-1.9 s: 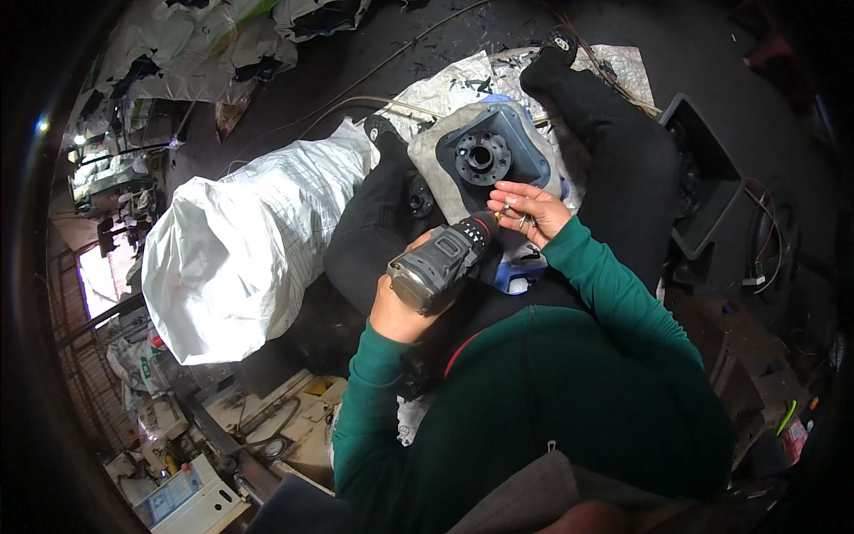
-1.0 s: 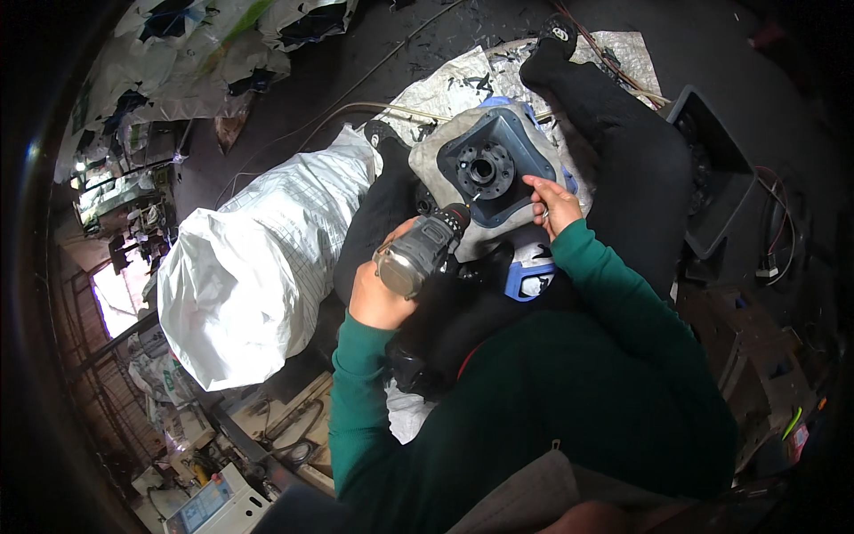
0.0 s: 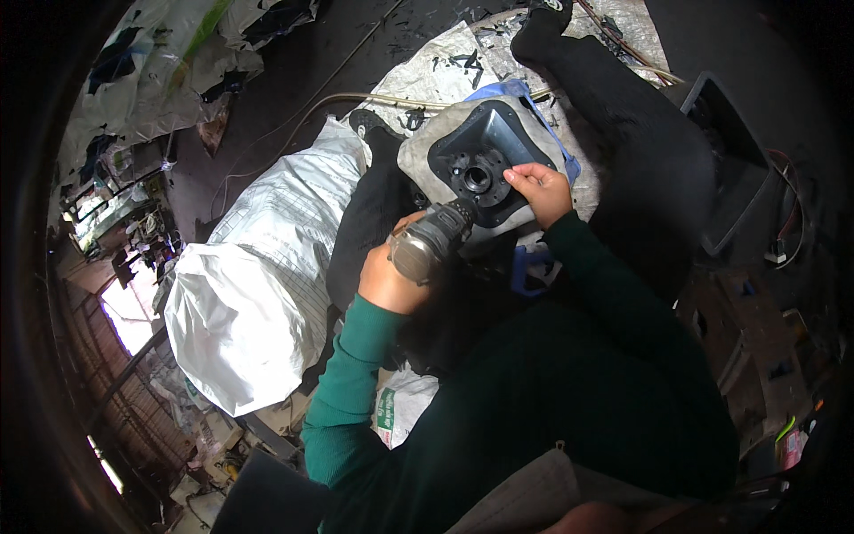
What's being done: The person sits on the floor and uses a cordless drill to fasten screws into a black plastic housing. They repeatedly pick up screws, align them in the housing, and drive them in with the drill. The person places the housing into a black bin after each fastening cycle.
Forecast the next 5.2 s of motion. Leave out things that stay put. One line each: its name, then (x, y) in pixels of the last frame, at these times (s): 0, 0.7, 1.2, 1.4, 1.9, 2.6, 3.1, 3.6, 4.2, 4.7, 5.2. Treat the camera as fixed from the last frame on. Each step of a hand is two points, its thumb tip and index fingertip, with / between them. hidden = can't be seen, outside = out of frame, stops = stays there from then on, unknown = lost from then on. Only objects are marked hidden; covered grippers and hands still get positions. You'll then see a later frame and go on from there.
grey cordless drill: (431, 239) (443, 219) (464, 286) (469, 290) (464, 293) (458, 293) (436, 248) (450, 251) (426, 255) (468, 306) (465, 306)
black plastic horn housing with flange: (483, 166) (481, 178) (480, 182) (480, 182) (480, 182) (480, 182) (484, 170) (486, 174) (484, 169) (487, 187) (487, 187)
handful of silver screws: hidden hidden (546, 220) (540, 227) (538, 220) (531, 221) hidden hidden hidden (548, 237) (542, 236)
left hand: (435, 260)/(433, 217) (438, 279)/(421, 236) (479, 341)/(464, 304) (483, 341)/(469, 296) (478, 340)/(468, 297) (458, 333)/(461, 288) (447, 291)/(441, 239) (455, 266)/(465, 217) (443, 301)/(446, 246) (477, 345)/(477, 302) (476, 341)/(478, 305)
right hand: (508, 175)/(508, 176) (498, 173)/(510, 168) (552, 201)/(520, 184) (541, 214)/(517, 188) (530, 205)/(520, 178) (525, 202)/(512, 186) (500, 200)/(501, 194) (492, 214)/(498, 219) (492, 206)/(501, 210) (541, 220)/(516, 203) (534, 219)/(512, 206)

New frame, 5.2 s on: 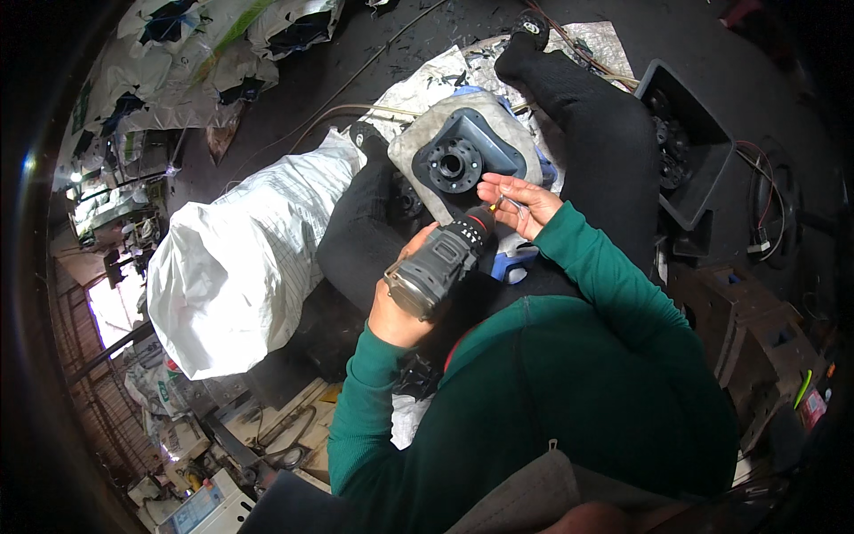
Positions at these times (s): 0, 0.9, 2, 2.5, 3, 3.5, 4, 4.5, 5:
grey cordless drill: (438, 263) (392, 190) (404, 194) (459, 340) (445, 330) (445, 330) (445, 330) (445, 330) (452, 335)
black plastic horn housing with flange: (462, 159) (464, 160) (465, 154) (332, 319) (349, 342) hidden hidden hidden hidden
black plastic horn housing: hidden hidden hidden hidden hidden (227, 266) (427, 154) (467, 150) (467, 150)
round black plastic flange: hidden hidden hidden hidden hidden hidden (652, 129) (704, 115) (466, 139)
left hand: (447, 287)/(447, 237) (396, 205)/(399, 163) (414, 218)/(407, 172) (478, 342)/(461, 311) (195, 304)/(182, 295) (233, 238)/(229, 240) (378, 162)/(388, 161) (416, 245)/(409, 226) (445, 350)/(430, 320)
right hand: (505, 185)/(486, 179) (469, 173)/(476, 174) (469, 169)/(479, 168) (378, 303)/(363, 297) (366, 266)/(363, 263) (676, 116)/(671, 108) (652, 139)/(666, 152) (716, 132)/(718, 139) (479, 129)/(488, 138)

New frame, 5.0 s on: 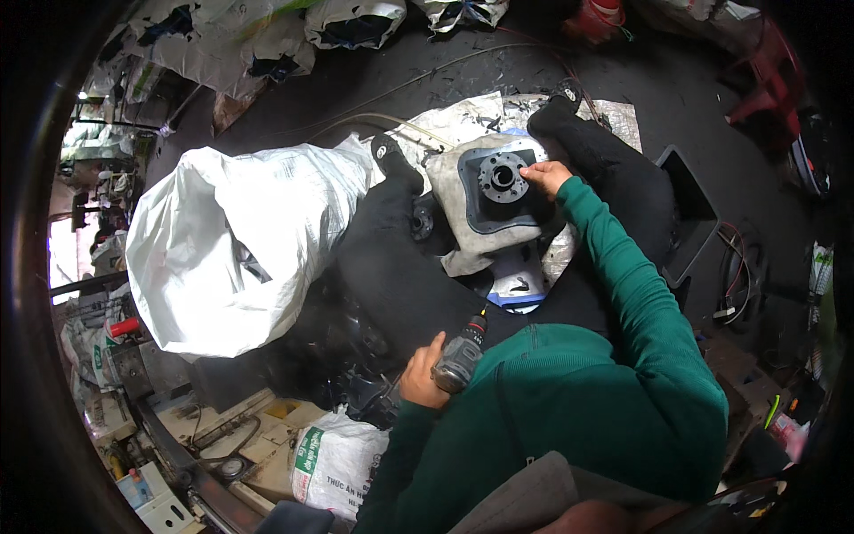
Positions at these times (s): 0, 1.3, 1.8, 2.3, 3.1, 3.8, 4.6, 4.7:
grey cordless drill: (459, 356) (455, 279) (448, 285) (426, 180) (426, 165) (433, 174) (455, 166) (447, 157)
round black plastic flange: (503, 176) (506, 175) (506, 175) (497, 184) stops
left hand: (450, 371)/(443, 338) (467, 308)/(478, 263) (449, 317)/(467, 272) (437, 215)/(429, 181) (434, 199)/(434, 177) (440, 203)/(436, 177) (445, 202)/(438, 171) (459, 195)/(449, 171)
right hand: (518, 170)/(521, 181) (537, 223)/(521, 214) (531, 240)/(513, 242) (508, 176)/(513, 186) (497, 157)/(501, 171) (503, 169)/(518, 175) stops

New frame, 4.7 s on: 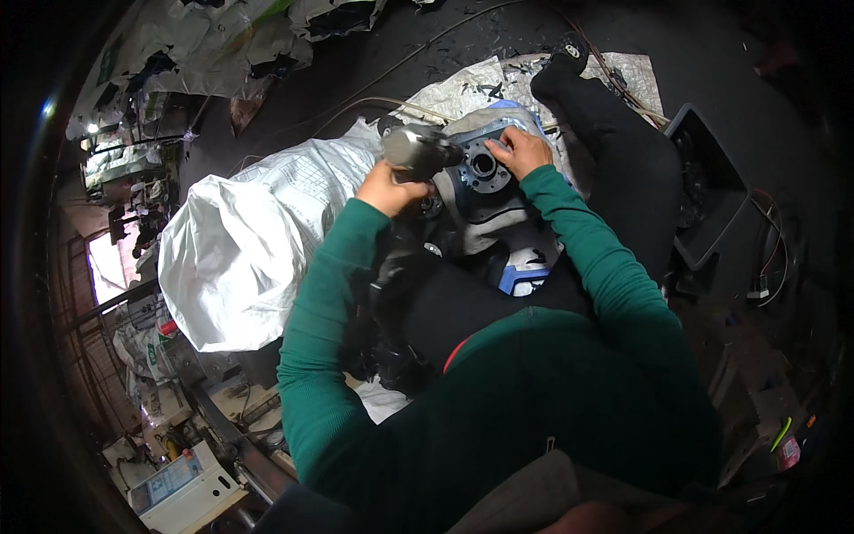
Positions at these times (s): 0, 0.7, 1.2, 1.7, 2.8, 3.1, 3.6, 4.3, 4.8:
grey cordless drill: (419, 150) (446, 264) (447, 267) (461, 277) (411, 231) (428, 214) (431, 209) (404, 217) (452, 266)
black plastic horn housing: (486, 174) (489, 165) (489, 165) (489, 165) (489, 165) (487, 163) (491, 157) (488, 167) (493, 166)
handful of silver screws: hidden (528, 192) (520, 197) (515, 196) hidden hidden (529, 184) (532, 199) (534, 212)
left hand: (430, 190)/(424, 163) (462, 282)/(459, 241) (456, 280)/(456, 242) (460, 287)/(452, 240) (422, 266)/(417, 222) (422, 249)/(429, 205) (425, 227)/(443, 191) (425, 257)/(419, 227) (462, 300)/(461, 244)
right hand: (486, 148)/(505, 146) (529, 179)/(519, 152) (517, 182)/(513, 156) (510, 180)/(509, 157) (518, 166)/(516, 169) (503, 166)/(507, 178) (502, 172)/(507, 184) (508, 163)/(516, 161) (535, 188)/(512, 174)

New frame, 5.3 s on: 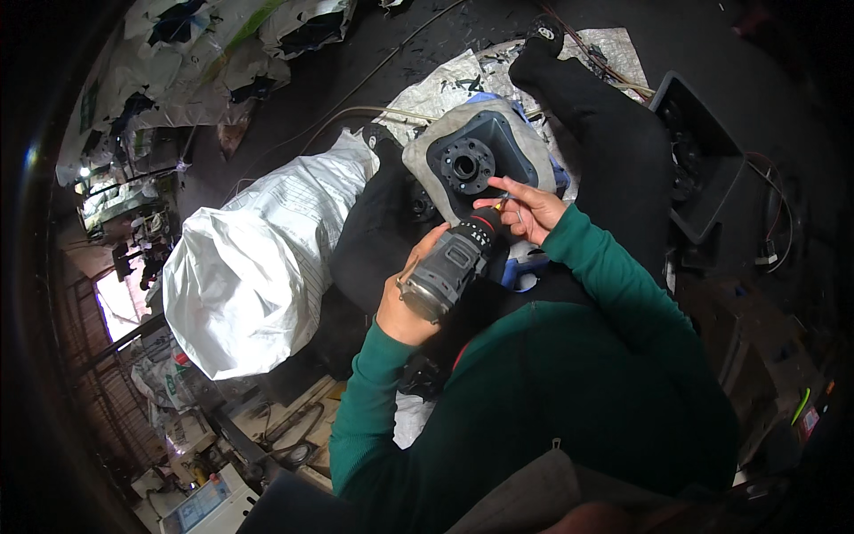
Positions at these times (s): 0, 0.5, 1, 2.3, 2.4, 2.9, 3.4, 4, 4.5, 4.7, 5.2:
grey cordless drill: (450, 266) (425, 209) (439, 205) (452, 290) (449, 294) (441, 301) (416, 258) (414, 184) (425, 168) (425, 174) (409, 241)
round black plastic flange: (464, 166) (463, 173) (462, 181) (467, 165) (467, 165) (467, 165) (467, 165) (467, 173) (471, 181) (472, 182) (471, 166)
left hand: (451, 285)/(455, 244) (430, 237)/(436, 191) (437, 217)/(454, 182) (462, 315)/(464, 269) (459, 319)/(463, 274) (448, 324)/(455, 279) (431, 282)/(432, 240) (422, 207)/(417, 166) (417, 187)/(437, 146) (422, 187)/(440, 150) (426, 267)/(418, 208)
right hand: (511, 182)/(493, 183) (483, 194)/(489, 196) (482, 199)/(496, 209) (525, 185)/(487, 191) (519, 193)/(483, 197) (483, 211)/(467, 218) (523, 132)/(494, 145) (482, 167)/(485, 155) (479, 173)/(486, 168) (481, 171)/(488, 167) (485, 158)/(491, 154)

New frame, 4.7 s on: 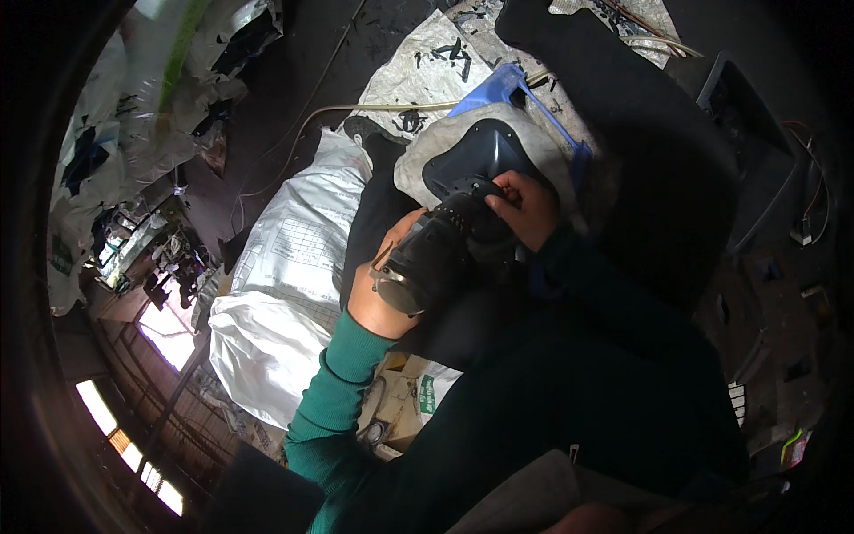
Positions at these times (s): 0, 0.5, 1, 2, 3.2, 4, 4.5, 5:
grey cordless drill: (424, 256) (427, 342) (493, 377) (487, 361) stops
black plastic horn housing: (483, 179) (479, 172) (382, 366) hidden hidden hidden hidden hidden
round black plastic flange: (480, 210) (476, 182) (409, 376) hidden hidden hidden hidden hidden
round black plastic flange: hidden hidden hidden hidden (742, 129) (469, 200) stops
left hand: (425, 275)/(434, 229) (449, 354)/(427, 321) (515, 367)/(499, 347) (289, 266)/(288, 261) (416, 155)/(388, 153) (439, 325)/(431, 316) (438, 312)/(430, 302) (442, 311)/(436, 302)
right hand: (488, 201)/(496, 189) (490, 170)/(496, 158) (414, 361)/(403, 347) (564, 262)/(554, 243) (751, 136)/(751, 107) (734, 253)/(725, 253) (670, 208)/(671, 212) (674, 211)/(680, 211)

